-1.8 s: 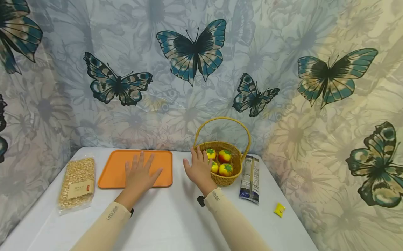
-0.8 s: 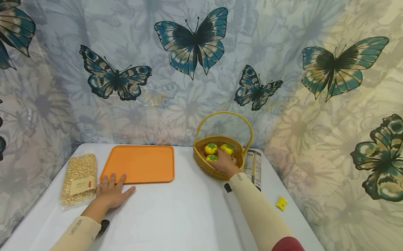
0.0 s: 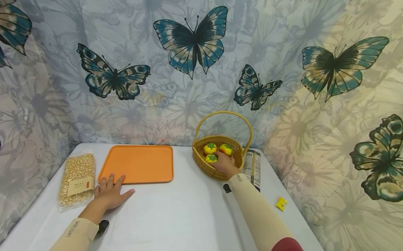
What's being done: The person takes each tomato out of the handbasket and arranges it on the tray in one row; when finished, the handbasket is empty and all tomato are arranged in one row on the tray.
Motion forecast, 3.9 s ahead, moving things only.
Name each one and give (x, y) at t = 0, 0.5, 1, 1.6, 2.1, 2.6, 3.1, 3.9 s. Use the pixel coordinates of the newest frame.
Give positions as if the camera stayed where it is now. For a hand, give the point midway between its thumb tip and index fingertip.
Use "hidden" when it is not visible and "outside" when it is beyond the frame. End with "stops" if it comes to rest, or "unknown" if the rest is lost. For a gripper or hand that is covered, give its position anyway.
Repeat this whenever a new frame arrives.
yellow-red tomato with green top: (211, 160) (208, 140) (171, 151) (163, 156) stops
right hand: (216, 159) (212, 137) (174, 150) (167, 155) (169, 149) (210, 133) (214, 143) (215, 146)

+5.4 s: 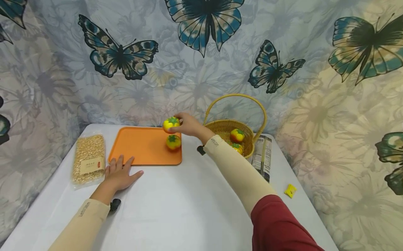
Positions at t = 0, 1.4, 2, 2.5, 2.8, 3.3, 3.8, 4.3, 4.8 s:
yellow-red tomato with green top: (171, 125) (159, 142) stops
yellow-red tomato with green top: (237, 149) (237, 149) (235, 148) (235, 147) (226, 132) (165, 128) (139, 137) (139, 140) (143, 141)
right hand: (176, 124) (200, 125) (238, 148) (238, 145) (228, 129) (168, 125) (142, 135) (141, 137) (182, 119)

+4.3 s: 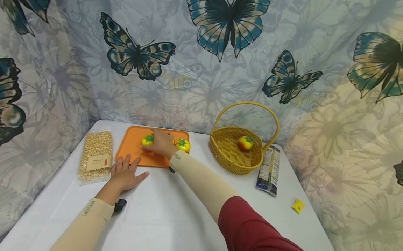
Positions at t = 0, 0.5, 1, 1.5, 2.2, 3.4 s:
yellow-red tomato with green top: (245, 144) (245, 144) (245, 144) (245, 143) (243, 140) (158, 127)
right hand: (150, 137) (194, 122) (249, 126) (254, 134) (246, 139) (158, 125)

